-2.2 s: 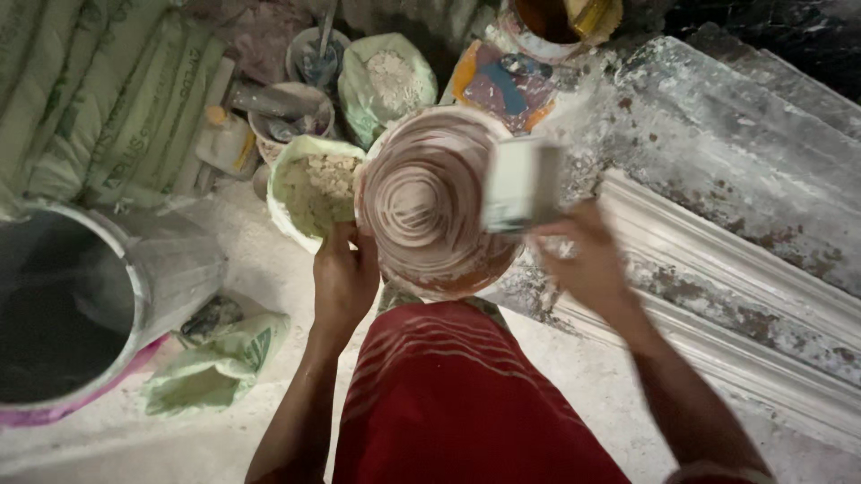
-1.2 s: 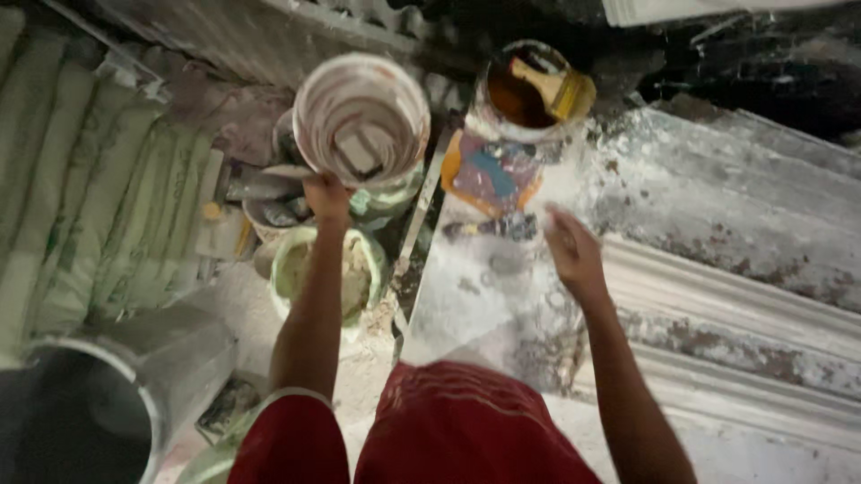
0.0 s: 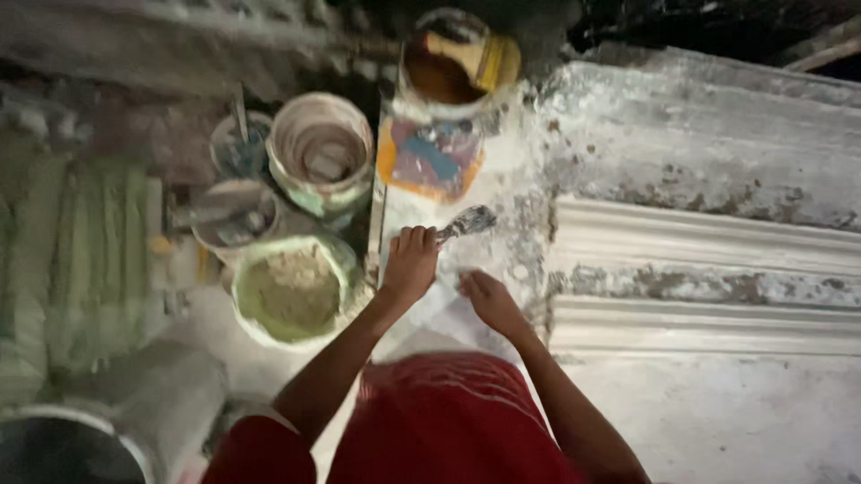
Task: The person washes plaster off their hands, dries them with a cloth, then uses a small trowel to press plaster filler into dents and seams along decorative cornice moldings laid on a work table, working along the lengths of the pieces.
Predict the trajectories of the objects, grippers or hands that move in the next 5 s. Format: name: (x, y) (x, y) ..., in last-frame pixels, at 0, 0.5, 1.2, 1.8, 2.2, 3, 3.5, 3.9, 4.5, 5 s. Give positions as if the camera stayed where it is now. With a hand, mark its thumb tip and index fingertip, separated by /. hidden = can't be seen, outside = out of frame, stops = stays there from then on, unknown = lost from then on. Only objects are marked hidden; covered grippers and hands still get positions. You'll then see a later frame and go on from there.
small trowel with purple handle: (455, 229) (383, 288) (410, 291) (477, 308) (508, 315) (630, 340) (565, 270) (534, 200) (540, 205) (552, 203)
left hand: (435, 254)/(432, 236) (384, 312)/(368, 284) (412, 321)/(383, 288) (478, 334)/(453, 299) (507, 334)/(498, 310) (626, 361)/(609, 339) (564, 293)/(538, 269) (502, 215)/(508, 201) (505, 211)/(515, 201) (521, 203)/(526, 198)
right hand: (464, 277)/(463, 278) (394, 297)/(403, 298) (437, 317)/(423, 293) (484, 335)/(484, 313) (504, 379)/(508, 336) (626, 382)/(626, 354) (586, 340)/(581, 307) (588, 297)/(594, 279) (607, 298)/(619, 287) (618, 295)/(625, 287)

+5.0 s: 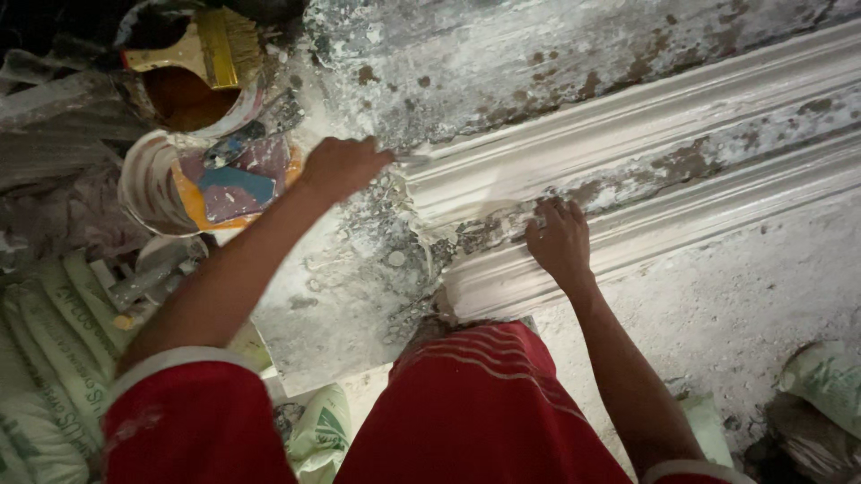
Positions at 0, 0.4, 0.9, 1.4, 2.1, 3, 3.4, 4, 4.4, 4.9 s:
small trowel with purple handle: (400, 159) (414, 154) (460, 138) (508, 117) (598, 86) outside outside outside outside outside
left hand: (373, 169)/(382, 157) (401, 155)/(383, 152) (447, 139)/(439, 132) (515, 123)/(495, 114) (591, 101)/(594, 92) outside outside outside outside outside
right hand: (533, 221)/(538, 207) (534, 220)/(539, 205) (532, 220)/(539, 208) (536, 218)/(537, 206) (659, 179)/(664, 166) (841, 139)/(852, 123) outside outside outside outside

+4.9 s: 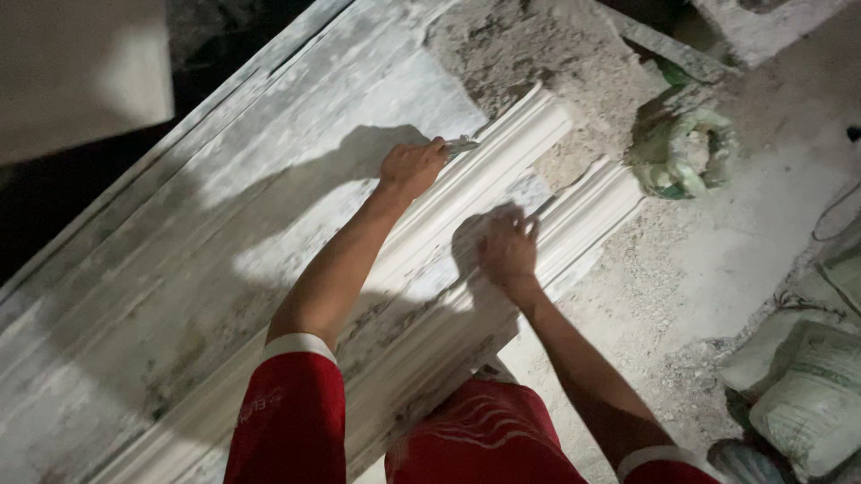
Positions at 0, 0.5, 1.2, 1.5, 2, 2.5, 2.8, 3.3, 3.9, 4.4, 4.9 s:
small trowel with purple handle: (451, 148) (518, 88) (436, 102) (469, 88) (369, 184) (273, 420) outside outside outside outside outside
left hand: (448, 153)/(445, 149) (517, 86)/(508, 87) (449, 100)/(442, 103) (461, 91)/(461, 87) (367, 208)/(358, 183) (299, 438)/(274, 425) outside outside outside outside outside
right hand: (478, 238)/(493, 210) (479, 245)/(493, 224) (485, 246)/(493, 224) (482, 243)/(492, 219) (485, 231)/(494, 227) (317, 374)/(303, 357) outside outside outside outside outside

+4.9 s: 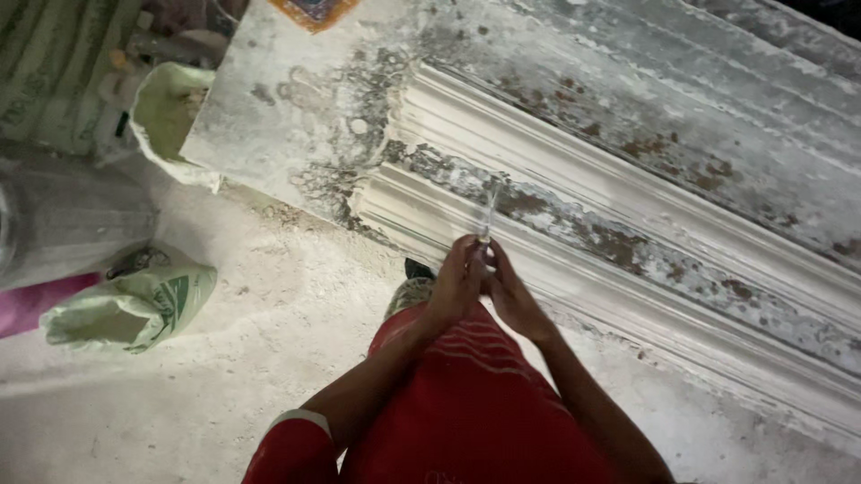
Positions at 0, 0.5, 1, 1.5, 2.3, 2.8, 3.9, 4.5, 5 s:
small trowel with purple handle: (487, 229) (509, 220) (468, 201) (382, 158) (189, 76) (281, 120) (498, 215) (540, 234) (681, 302)
left hand: (479, 255)/(475, 233) (492, 228)/(489, 197) (452, 203)/(450, 207) (361, 156)/(341, 133) (208, 83)/(193, 71) (301, 138)/(288, 121) (487, 216)/(477, 213) (532, 233)/(527, 228) (664, 294)/(672, 294)
right hand: (486, 274)/(487, 243) (524, 238)/(524, 224) (478, 213)/(476, 203) (397, 171)/(395, 150) (378, 194)/(382, 174) (409, 189)/(411, 174) (543, 359)/(562, 365) (560, 365)/(560, 358) (634, 402)/(630, 393)

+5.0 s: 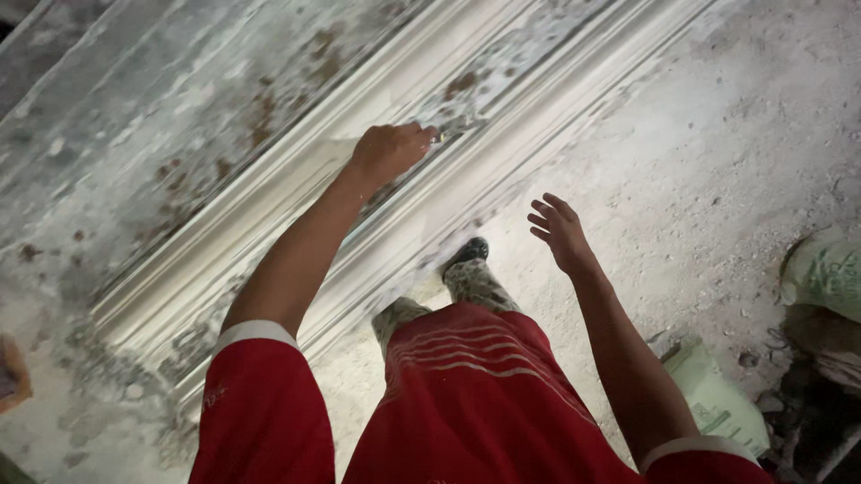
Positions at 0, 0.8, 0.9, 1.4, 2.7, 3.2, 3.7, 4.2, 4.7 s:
small trowel with purple handle: (448, 130) (599, 1) outside outside outside outside outside outside outside
left hand: (430, 145)/(438, 133) (580, 20)/(582, 10) outside outside outside outside outside outside outside
right hand: (544, 209)/(544, 197) (644, 129)/(640, 119) (657, 108)/(655, 98) (731, 32)/(751, 11) outside outside outside outside outside

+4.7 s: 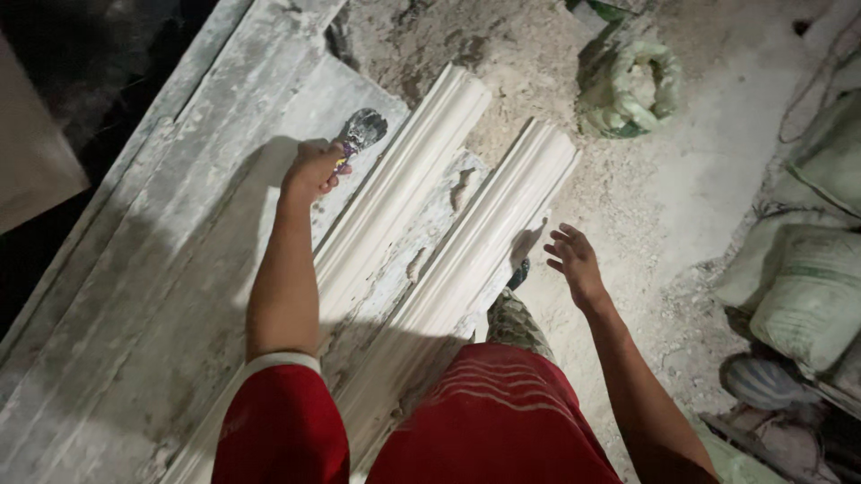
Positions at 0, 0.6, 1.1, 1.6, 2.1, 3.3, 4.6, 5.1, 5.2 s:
small trowel with purple handle: (354, 141) (437, 204) (409, 257) (557, 230) (610, 172) (562, 126) (514, 91) (485, 78) (489, 67)
left hand: (350, 131)/(349, 145) (418, 249)/(430, 215) (393, 304)/(400, 274) (539, 284)/(533, 250) (538, 212)/(523, 191) (532, 151)/(514, 132) (430, 127)/(412, 107) (437, 104)/(416, 81) (438, 100)/(415, 77)
right hand: (557, 239)/(559, 223) (576, 253)/(577, 237) (553, 253)/(553, 237) (541, 267)/(529, 245) (625, 185)/(613, 170) (576, 127)/(565, 125) (524, 93)/(511, 88) (494, 78)/(489, 79) (498, 67)/(492, 66)

